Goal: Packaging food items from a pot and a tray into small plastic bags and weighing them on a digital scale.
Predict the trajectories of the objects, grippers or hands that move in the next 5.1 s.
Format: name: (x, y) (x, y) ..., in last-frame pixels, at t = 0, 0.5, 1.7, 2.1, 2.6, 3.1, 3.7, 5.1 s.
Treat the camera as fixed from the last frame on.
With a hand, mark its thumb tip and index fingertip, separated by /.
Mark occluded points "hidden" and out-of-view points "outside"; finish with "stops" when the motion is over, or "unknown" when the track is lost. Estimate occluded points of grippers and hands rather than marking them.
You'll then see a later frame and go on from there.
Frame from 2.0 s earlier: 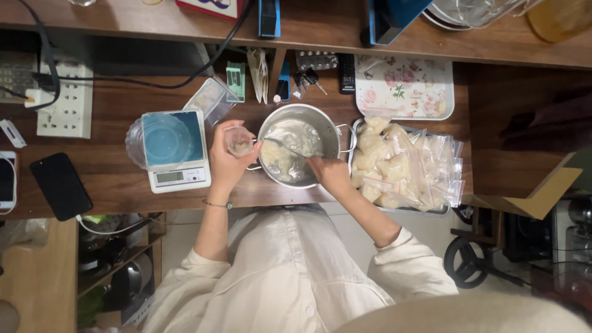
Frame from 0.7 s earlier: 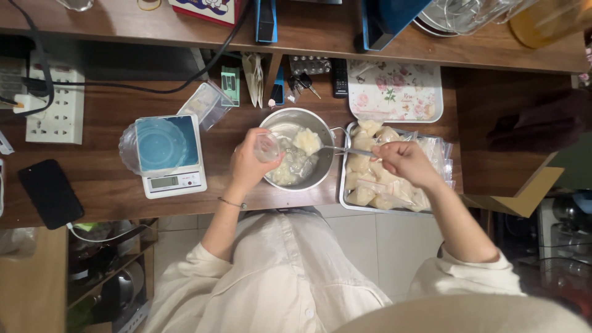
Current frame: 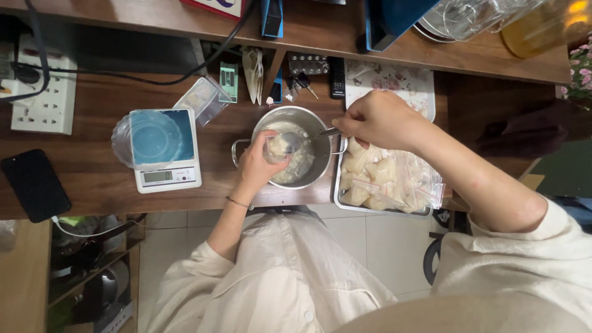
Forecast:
metal spoon: (313, 136) (324, 130) (307, 155) (312, 170) (290, 143) (305, 178) (317, 165) (330, 135)
small clear zip bag of pale food: (277, 148) (259, 147) (234, 145) (231, 143) (232, 145) (227, 144) (247, 148) (246, 146)
left hand: (291, 159)/(276, 134) (276, 152)/(260, 133) (256, 145)/(237, 129) (254, 145)/(234, 128) (253, 147)/(234, 130) (250, 144)/(230, 129) (266, 152)/(249, 131) (265, 151)/(252, 135)
right hand: (336, 123)/(355, 140) (353, 130)/(355, 137) (321, 162)/(322, 159) (326, 172)/(326, 170) (307, 153)/(309, 151) (321, 180)/(321, 179) (350, 166)/(344, 171) (353, 130)/(351, 131)

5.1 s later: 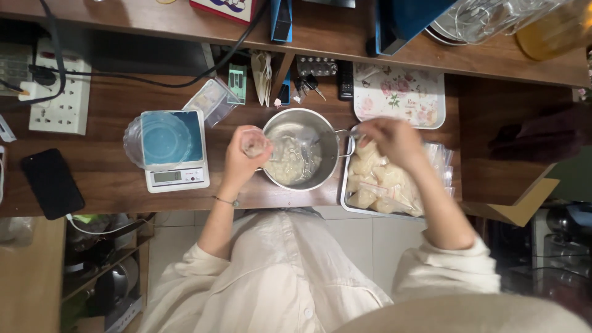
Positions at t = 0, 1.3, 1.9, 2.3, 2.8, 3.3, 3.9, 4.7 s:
metal spoon: (339, 133) (313, 135) (306, 177) (320, 169) (346, 143) (309, 138) (332, 159) (287, 158)
small clear zip bag of pale food: (253, 143) (240, 145) (237, 144) (250, 146) (277, 150) (276, 148) (254, 145) (242, 145)
left hand: (273, 149)/(260, 133) (260, 148)/(244, 131) (258, 146)/(242, 129) (268, 149)/(254, 133) (294, 158)/(279, 135) (291, 154)/(274, 133) (273, 148)/(258, 132) (262, 148)/(246, 131)
right hand: (362, 129)/(360, 130) (326, 143)/(326, 142) (333, 174)/(329, 180) (349, 168)/(342, 172) (393, 135)/(385, 145) (334, 131)/(333, 130) (350, 154)/(351, 154) (306, 162)/(305, 157)

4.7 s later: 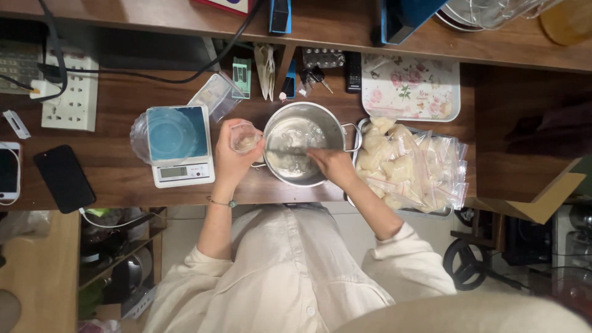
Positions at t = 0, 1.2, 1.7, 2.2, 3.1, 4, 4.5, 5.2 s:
metal spoon: (291, 153) (349, 140) (322, 146) (321, 149) (330, 159) (337, 153) (324, 159) (318, 163)
small clear zip bag of pale food: (244, 140) (274, 145) (279, 142) (284, 143) (277, 143) (161, 144) (156, 141) (149, 140)
left hand: (264, 142)/(248, 125) (290, 150)/(274, 130) (297, 146)/(277, 125) (298, 145)/(277, 125) (294, 148)/(277, 127) (159, 125)/(138, 121) (158, 119)/(132, 117) (128, 116)/(98, 113)
right hand: (311, 157)/(309, 151) (390, 143)/(380, 147) (360, 159)/(351, 157) (357, 173)/(353, 166) (372, 174)/(364, 172) (376, 165)/(367, 168) (357, 167)/(350, 169) (347, 168)/(343, 171)

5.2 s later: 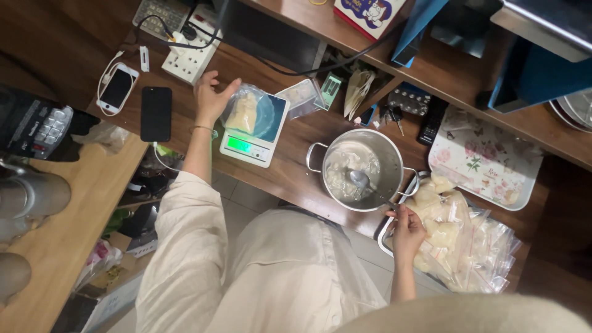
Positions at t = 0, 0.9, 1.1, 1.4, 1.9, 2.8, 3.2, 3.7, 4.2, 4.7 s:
metal spoon: (376, 191) (372, 189) (372, 190) (374, 191) (377, 178) (389, 174) (399, 174) (412, 185) (392, 189) (389, 189)
small clear zip bag of pale food: (242, 110) (248, 100) (246, 100) (244, 109) (309, 150) (344, 165) (342, 163) (258, 116) (252, 107) (247, 108)
left hand: (239, 84)/(216, 73) (261, 104)/(234, 90) (256, 101)/(238, 95) (251, 112)/(235, 102) (324, 157)/(308, 135) (351, 179)/(344, 151) (355, 175)/(344, 148) (269, 101)/(250, 91) (259, 93)/(239, 88) (230, 78)/(208, 80)
right hand: (403, 207)/(397, 208) (403, 201)/(395, 202) (404, 204)/(395, 203) (402, 208)/(396, 203) (442, 207)/(425, 199) (448, 175)/(427, 180) (464, 179)/(438, 184) (467, 198)/(448, 201) (436, 199)/(419, 202) (431, 199)/(415, 201)

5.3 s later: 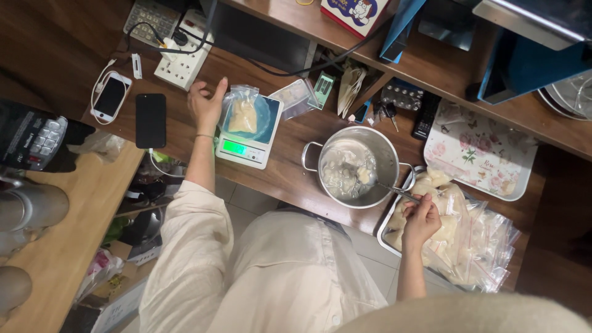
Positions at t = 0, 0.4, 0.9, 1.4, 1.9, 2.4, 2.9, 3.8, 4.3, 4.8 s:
metal spoon: (386, 187) (377, 186) (365, 182) (359, 180) (359, 175) (361, 161) (361, 161) (361, 161) (365, 163) (371, 148)
small clear zip bag of pale food: (242, 111) (244, 111) (244, 99) (247, 106) (320, 160) (331, 170) (327, 172) (319, 169) (321, 167) (327, 170)
left hand: (226, 83)/(204, 85) (250, 100)/(222, 95) (253, 102)/(230, 95) (249, 107)/(231, 92) (329, 171)/(319, 146) (340, 179)/(328, 155) (334, 181)/(327, 154) (329, 177)/(323, 154) (330, 177)/(324, 154) (334, 180)/(329, 156)
right hand: (429, 196)/(415, 198) (413, 198)/(406, 195) (370, 201)/(374, 193) (358, 207)/(362, 198) (357, 208)/(360, 199) (338, 187)/(352, 172) (343, 183)/(349, 176) (353, 187)/(355, 184) (370, 181)/(384, 183) (405, 146)/(407, 137)

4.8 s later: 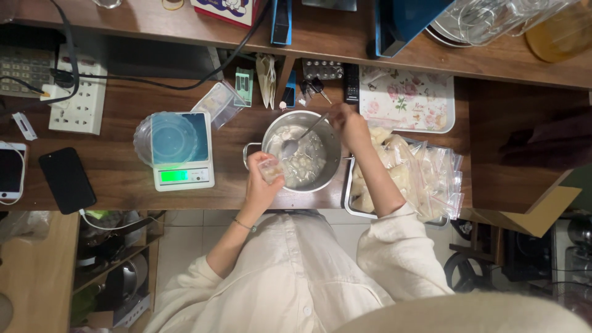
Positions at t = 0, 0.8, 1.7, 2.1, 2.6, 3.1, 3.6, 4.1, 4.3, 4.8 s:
metal spoon: (306, 132) (296, 158) stops
small clear zip bag of pale food: (271, 170) (277, 173) (272, 181) (271, 182) (273, 182) (271, 178) (275, 176) (273, 179) stops
left hand: (282, 177)/(267, 157) (273, 180)/(268, 158) (264, 178)/(263, 171) (266, 176)/(266, 174) (268, 178)/(270, 172) (266, 174)/(268, 169) (270, 174)/(270, 165) (267, 173)/(268, 167) stops
right hand: (336, 119)/(336, 110) (296, 173)/(297, 169) (281, 180)/(281, 172) (279, 177)/(280, 173) (283, 177)/(284, 172) (284, 175)/(283, 170) (285, 174)/(284, 168) (279, 179)/(280, 168) stops

